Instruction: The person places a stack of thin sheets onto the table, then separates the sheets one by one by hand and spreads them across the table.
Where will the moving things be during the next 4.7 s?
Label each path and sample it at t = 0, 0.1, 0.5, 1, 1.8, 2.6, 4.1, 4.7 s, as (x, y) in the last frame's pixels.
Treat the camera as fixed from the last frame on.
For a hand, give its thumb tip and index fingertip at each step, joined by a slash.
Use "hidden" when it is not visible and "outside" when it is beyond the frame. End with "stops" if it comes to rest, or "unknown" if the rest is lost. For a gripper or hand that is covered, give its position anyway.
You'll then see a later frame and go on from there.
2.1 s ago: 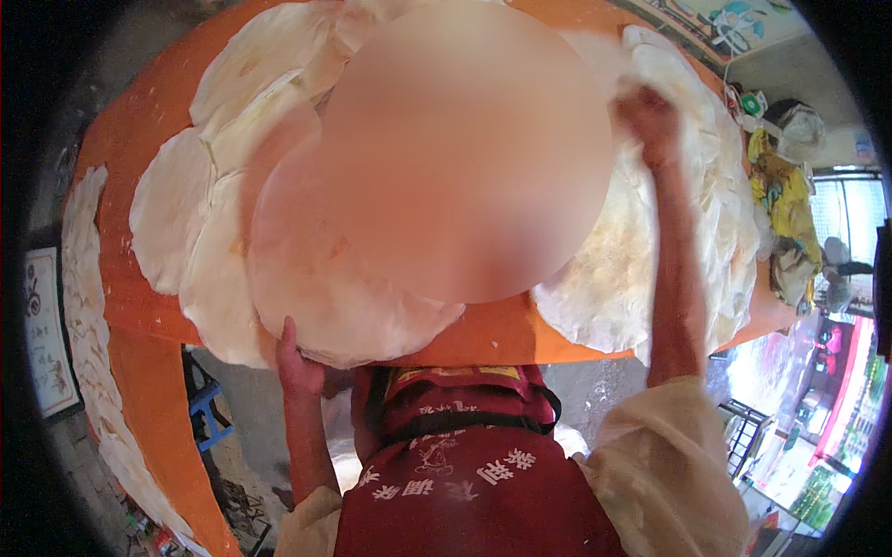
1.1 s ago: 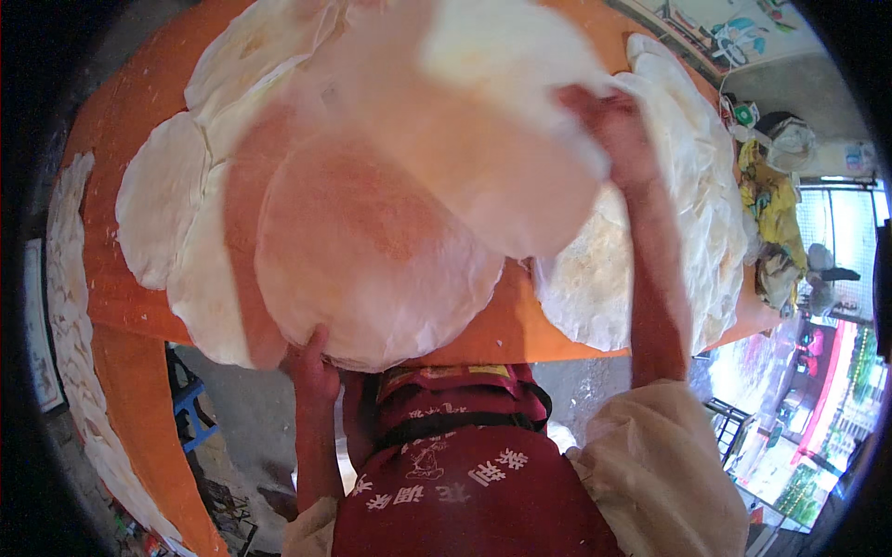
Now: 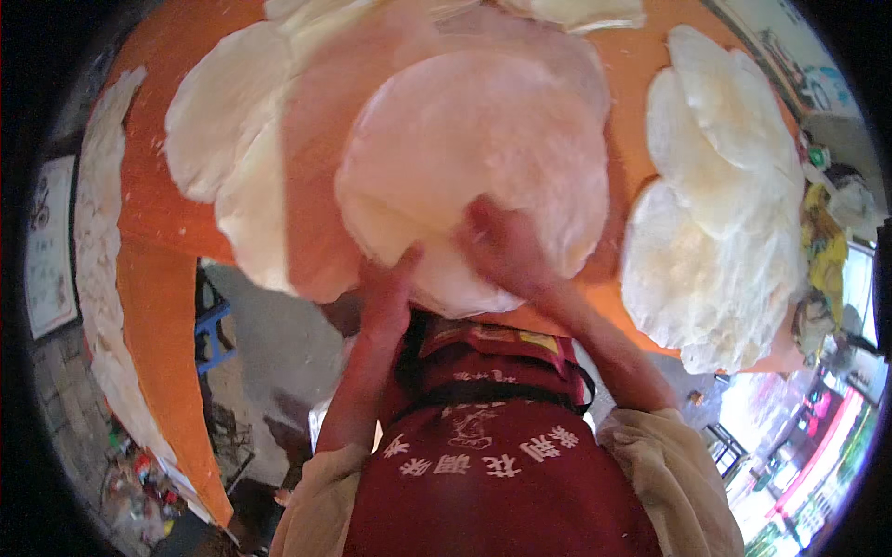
stack of thin round sheets: (471, 181) (481, 178) (461, 200) (471, 200) (474, 194) (456, 206) (423, 227) (458, 191)
thin round white sheet: (474, 167) (488, 161) (631, 132) (686, 159) hidden hidden hidden hidden
thin round white sheet: hidden hidden hidden (467, 184) (690, 159) hidden hidden hidden
thin round white sheet: hidden hidden hidden hidden (476, 178) (655, 149) hidden hidden
thin round white sheet: hidden hidden hidden hidden hidden (440, 203) (647, 152) (647, 152)
thin round white sheet: hidden hidden hidden hidden hidden hidden (690, 69) (711, 57)
left hand: (416, 245)/(393, 224) (402, 248)/(387, 230) (370, 273)/(360, 253) (420, 268)/(413, 244) (388, 273)/(372, 254) (390, 287)/(363, 247) (361, 301)/(340, 275) (402, 264)/(378, 236)
right hand: (457, 231)/(470, 224) (425, 269)/(434, 247) (737, 157)/(732, 151) (460, 280)/(457, 245) (431, 255)/(451, 257) (495, 244)/(501, 215) (699, 63)/(700, 70) (434, 236)/(418, 198)

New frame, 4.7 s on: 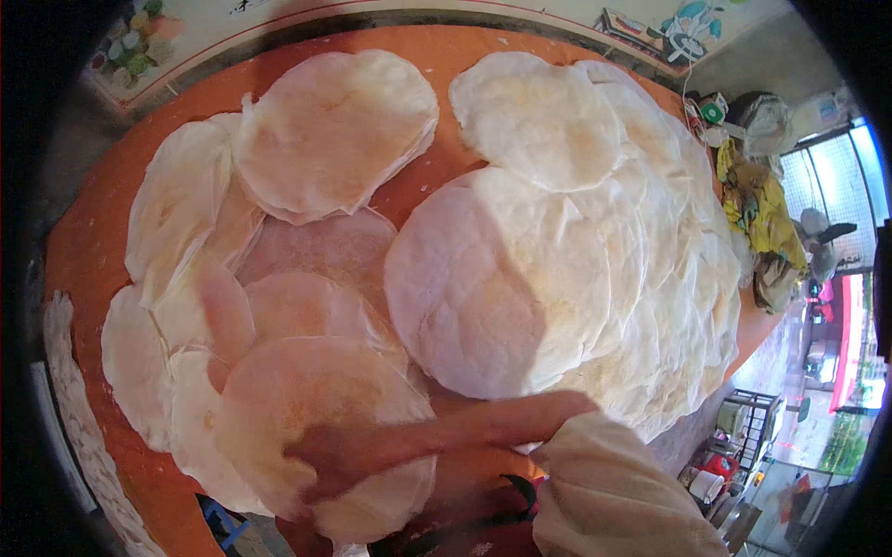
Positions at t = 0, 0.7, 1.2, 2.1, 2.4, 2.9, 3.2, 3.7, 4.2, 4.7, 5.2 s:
stack of thin round sheets: (328, 425) (336, 435) (329, 428) (320, 423) (323, 407) (497, 133) (480, 156) stops
stack of thin round sheets: (339, 134) (339, 134) (339, 134) (339, 134) (339, 134) (339, 134) (303, 147) (285, 90) (279, 447) (261, 476) (291, 449)
thin round white sheet: hidden (458, 107) (420, 112) (420, 112) (420, 112) (420, 112) (420, 112) hidden hidden hidden hidden
thin round white sheet: hidden hidden (329, 418) (481, 254) (481, 254) (481, 254) (481, 254) (481, 254) hidden hidden hidden
thin round white sheet: hidden hidden hidden hidden hidden hidden hidden hidden hidden (240, 499) (268, 469)
left hand: (307, 504)/(287, 478) (298, 521)/(291, 499) (312, 503)/(298, 481) (299, 498)/(299, 469) (276, 497)/(291, 465) (309, 488)/(318, 476) (323, 488)/(329, 478) (318, 513)/(324, 503) (235, 481)/(243, 454) (234, 491)/(246, 460) (248, 476)/(254, 457)
right hand: (312, 493)/(294, 457) (587, 82)/(581, 79) (317, 490)/(309, 466) (342, 482)/(325, 443) (330, 373)/(318, 366) (565, 168)/(591, 155) (317, 219)/(327, 179) (297, 74)/(304, 68) (374, 503)/(356, 495) (280, 517)/(276, 485) (276, 462)/(285, 453)

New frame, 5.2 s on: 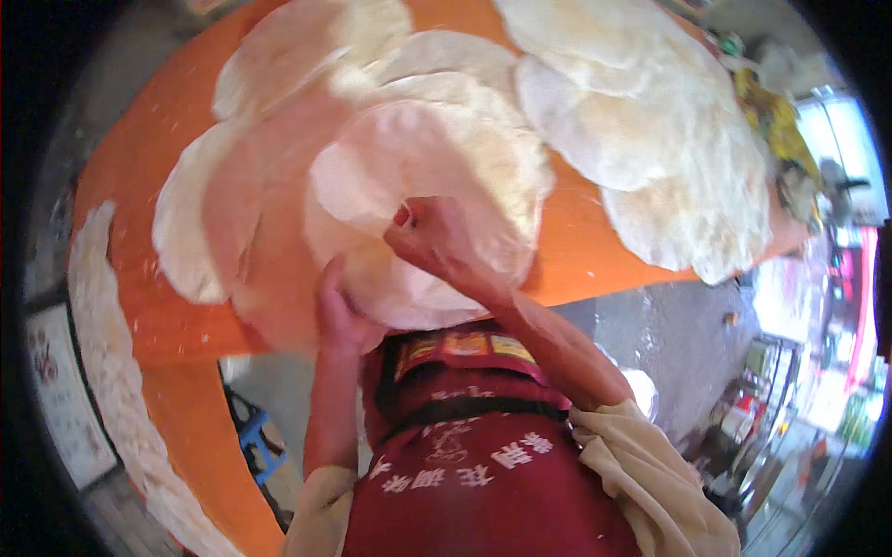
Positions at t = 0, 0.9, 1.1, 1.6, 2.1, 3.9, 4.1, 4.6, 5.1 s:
stack of thin round sheets: (418, 216) (423, 229) (442, 211) (375, 239) (389, 217) hidden hidden hidden hidden
stack of thin round sheets: (474, 100) (474, 100) (474, 100) (474, 100) (474, 100) (512, 19) (369, 136) (405, 191) (371, 237)
thin round white sheet: (418, 188) (667, 187) (667, 187) hidden hidden hidden hidden hidden hidden
thin round white sheet: hidden hidden (456, 198) (522, 168) (623, 149) hidden hidden hidden hidden
thin round white sheet: hidden hidden hidden hidden hidden hidden hidden (411, 168) (596, 130)
left hand: (352, 265)/(357, 253) (358, 284)/(353, 253) (392, 267)/(384, 242) (303, 301)/(302, 281) (352, 285)/(349, 267) (386, 298)/(380, 277) (389, 273)/(410, 245) (363, 270)/(371, 255) (317, 310)/(314, 294)
right hand: (400, 227)/(408, 224) (586, 214)/(608, 182) (442, 261)/(447, 235) (614, 131)/(611, 134) (455, 239)/(446, 218) unknown

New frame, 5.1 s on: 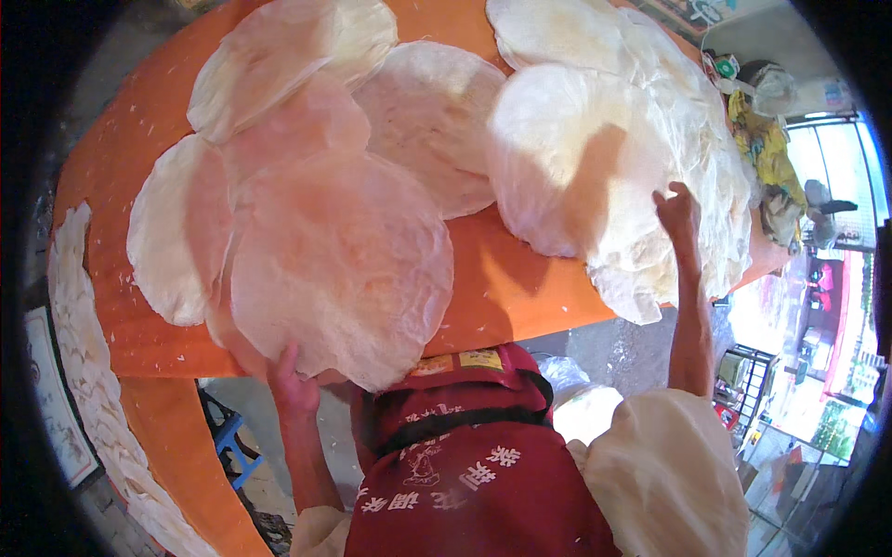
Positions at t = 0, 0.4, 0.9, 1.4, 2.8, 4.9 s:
stack of thin round sheets: (341, 265) (372, 215) (589, 154) (566, 155) (566, 155) hidden
stack of thin round sheets: (237, 320) (237, 320) (237, 320) (233, 279) (281, 289) (525, 44)
left hand: (289, 342)/(285, 323) (354, 266)/(379, 234) (377, 347)/(358, 320) (346, 358)/(341, 357) (335, 305)/(332, 296) (322, 320)/(334, 312)
right hand: (656, 192)/(673, 186) (416, 250)/(416, 235) (657, 172)/(682, 152) (358, 243)/(373, 209) (367, 308)/(370, 305) (625, 7)/outside

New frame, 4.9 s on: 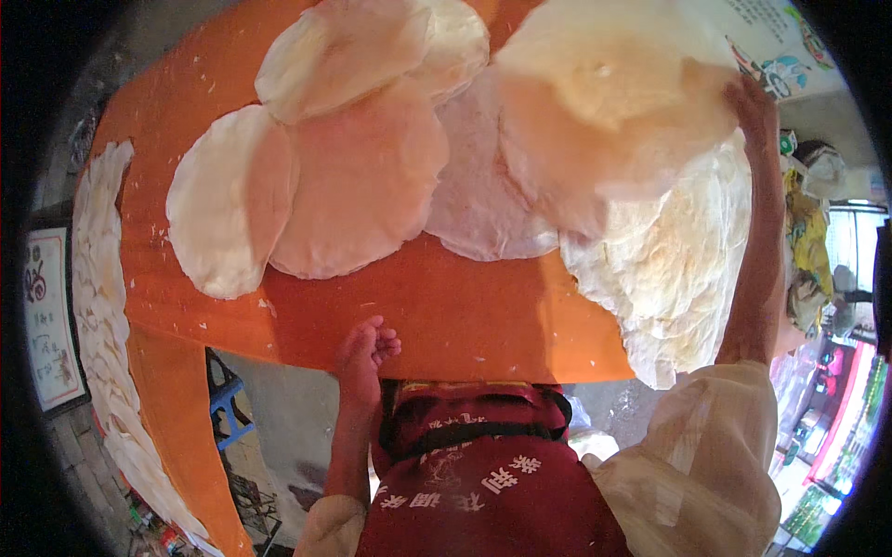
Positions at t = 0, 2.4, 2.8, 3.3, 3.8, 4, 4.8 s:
stack of thin round sheets: (360, 181) (360, 181) (360, 181) (343, 194) (362, 248) (390, 257) (400, 261)
left hand: (364, 328)/(376, 321) (305, 274)/(314, 269) (296, 278)/(304, 274) (299, 286)/(309, 287) (274, 288)/(309, 266) (308, 281)/(336, 265) (338, 304)/(352, 289)
right hand: (717, 88)/(721, 78) outside (730, 294)/(736, 295) (412, 204)/(415, 208) (469, 283)/(472, 266) (502, 313)/(520, 297) (356, 321)/(365, 306)

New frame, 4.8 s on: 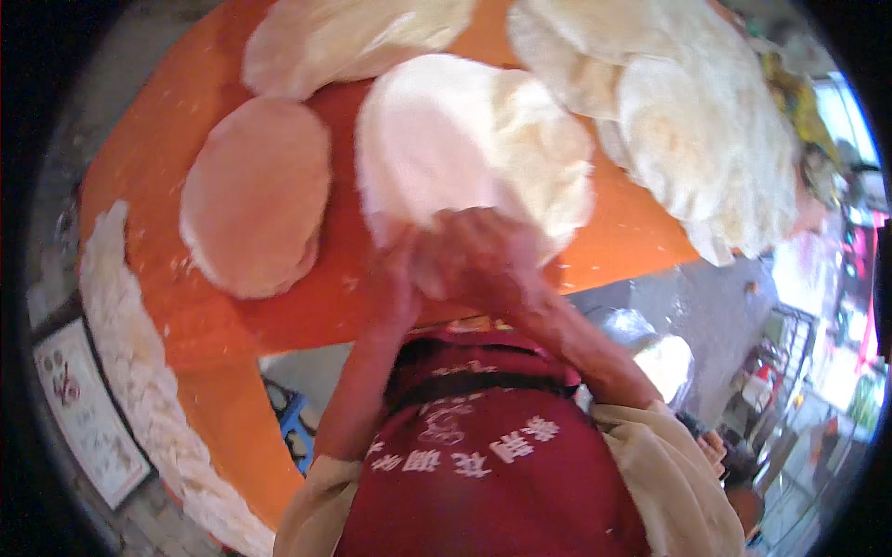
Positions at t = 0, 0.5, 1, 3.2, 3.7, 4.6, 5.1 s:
stack of thin round sheets: (474, 167) (429, 218) (450, 206) hidden hidden hidden hidden
stack of thin round sheets: (348, 35) (348, 35) (348, 35) (348, 35) (348, 35) (339, 54) (369, 177)
thin round white sheet: (474, 156) (625, 150) (679, 187) hidden hidden hidden hidden
left hand: (411, 241)/(419, 224) (331, 266)/(337, 248) (362, 285)/(371, 260) (370, 271)/(368, 263) (343, 299)/(339, 285) (301, 272)/(301, 250) (309, 258)/(327, 231)
right hand: (437, 250)/(444, 229) (712, 183)/(703, 181) (447, 295)/(453, 248) (423, 43)/(425, 18) (415, 23)/(415, 23) (391, 102)/(404, 100) (386, 281)/(410, 271)

